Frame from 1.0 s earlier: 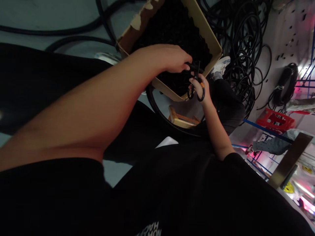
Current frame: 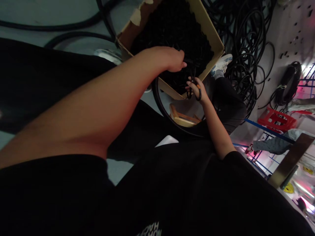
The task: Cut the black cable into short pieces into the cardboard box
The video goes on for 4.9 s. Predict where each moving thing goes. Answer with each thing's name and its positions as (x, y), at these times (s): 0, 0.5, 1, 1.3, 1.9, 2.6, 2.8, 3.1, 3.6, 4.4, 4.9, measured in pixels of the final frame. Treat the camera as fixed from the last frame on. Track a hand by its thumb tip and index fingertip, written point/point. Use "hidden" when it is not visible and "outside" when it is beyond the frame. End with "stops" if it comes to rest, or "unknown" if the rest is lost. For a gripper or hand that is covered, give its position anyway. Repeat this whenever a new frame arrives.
black and orange scissors: (193, 83) (199, 79) (198, 80) (193, 82) (195, 82) (194, 81) (191, 83) (189, 84) (199, 79) (196, 75) (191, 82)
long black cable: (160, 109) (162, 110) (165, 108) (171, 107) (170, 106) (166, 107) (165, 107) (167, 107) (168, 106) (171, 105) (175, 105)
left hand: (195, 68)/(186, 60) (191, 67)/(189, 67) (188, 72)/(183, 62) (182, 79)/(178, 68) (182, 72)/(179, 63) (179, 72)/(177, 67) (174, 73)/(173, 68) (175, 72)/(174, 66) unknown
right hand: (184, 76)/(187, 77) (189, 71)/(191, 70) (188, 72)/(190, 74) (184, 76)/(187, 77) (187, 79)/(188, 77) (184, 75)/(186, 76) (180, 75)/(184, 77) (180, 80)/(184, 81) (189, 73)/(190, 73) (184, 68)/(187, 69) (181, 69)/(185, 75)

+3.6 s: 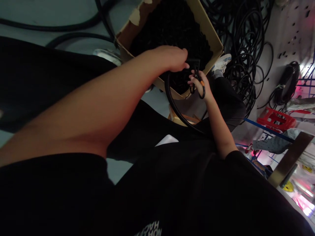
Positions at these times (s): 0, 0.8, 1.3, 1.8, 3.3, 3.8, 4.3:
black and orange scissors: (198, 79) (196, 75) (190, 82) (193, 82) (183, 88) (190, 85) (190, 90)
long black cable: (168, 106) (171, 105) (175, 105) hidden (170, 106) (171, 103) (167, 103)
right hand: (188, 73)/(189, 72) (183, 68)/(186, 69) (180, 69)/(184, 75) (180, 74)/(185, 76) (172, 78)/(179, 84) (181, 80)/(186, 81) (179, 82)/(184, 84)

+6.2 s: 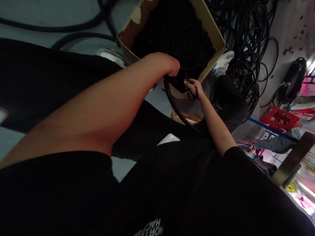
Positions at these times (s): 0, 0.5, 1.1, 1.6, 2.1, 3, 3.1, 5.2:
black and orange scissors: (190, 84) (202, 81) (199, 79) (189, 85) (206, 76) (185, 87) (185, 88) (202, 77)
left hand: (177, 76)/(172, 69) (187, 67)/(186, 63) (179, 77)/(178, 66) (182, 76)/(178, 64) (190, 68)/(187, 60) (176, 76)/(173, 69) (174, 75)/(171, 67) (186, 68)/(187, 63)
right hand: (178, 77)/(184, 81) (192, 74)/(193, 74) (189, 72)/(191, 74) (180, 78)/(185, 83) (196, 64)/(194, 78) (176, 74)/(182, 83) (176, 76)/(182, 83) (193, 70)/(194, 71)

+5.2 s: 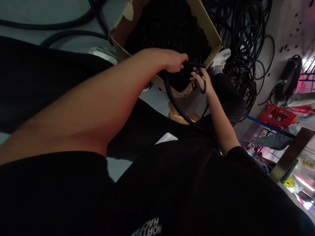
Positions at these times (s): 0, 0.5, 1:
black and orange scissors: (199, 75) (190, 80) (188, 82)
left hand: (182, 66)/(184, 61) (177, 79)/(172, 64) (189, 79)/(175, 62)
right hand: (189, 68)/(190, 69) (177, 72)/(184, 75) (177, 74)/(183, 78)

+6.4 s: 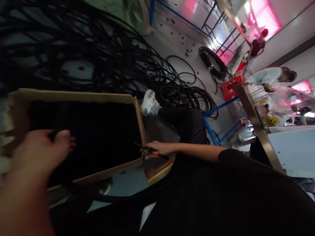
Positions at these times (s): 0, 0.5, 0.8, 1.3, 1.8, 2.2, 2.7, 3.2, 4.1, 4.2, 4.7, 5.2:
black and orange scissors: (152, 150) (133, 145) (133, 138) (133, 139) (132, 142) (134, 145) (138, 142) (139, 142) (107, 123) (107, 123) (96, 123) (93, 122)
long black cable: hidden (114, 194) (115, 197) (112, 208) (115, 204) (120, 209) (117, 209) (115, 210) (143, 152) (142, 150) (109, 184) (110, 183)
right hand: (140, 162)/(142, 154) (121, 156)/(119, 149) (116, 143)/(115, 136) (115, 146)/(121, 143) (117, 151)/(127, 147) (125, 151)/(129, 149) (125, 152)/(129, 148) (129, 150)/(129, 146) (106, 133)/(108, 118) (107, 129)/(108, 119) (105, 133)/(99, 121) (98, 137)/(97, 124)

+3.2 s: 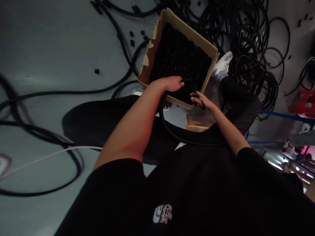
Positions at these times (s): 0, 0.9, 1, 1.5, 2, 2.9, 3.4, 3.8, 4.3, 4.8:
black and orange scissors: (197, 97) (193, 70) (193, 70) (189, 66) (189, 65) (195, 81) (193, 87) (191, 88) (198, 83) (192, 83)
long black cable: (165, 126) (197, 107) (197, 106) (173, 112) (175, 113) (173, 118) (166, 112) (161, 113) (169, 112) (173, 114)
left hand: (184, 85)/(182, 86) (197, 59)/(185, 59) (190, 46)/(182, 54) (151, 37)/(156, 55) (177, 56)/(175, 68) (188, 74)/(185, 80) (184, 81)/(181, 94) (177, 82)/(171, 96) (177, 70)/(178, 79) (186, 72)/(181, 85)
right hand: (189, 98)/(191, 95) (189, 77)/(196, 66) (190, 75)/(195, 67) (189, 77)/(191, 65) (186, 78)/(189, 68) (193, 88)/(195, 75) (194, 91)/(194, 82) (193, 92)/(195, 85) (193, 91)/(197, 83) (182, 86)/(190, 83)

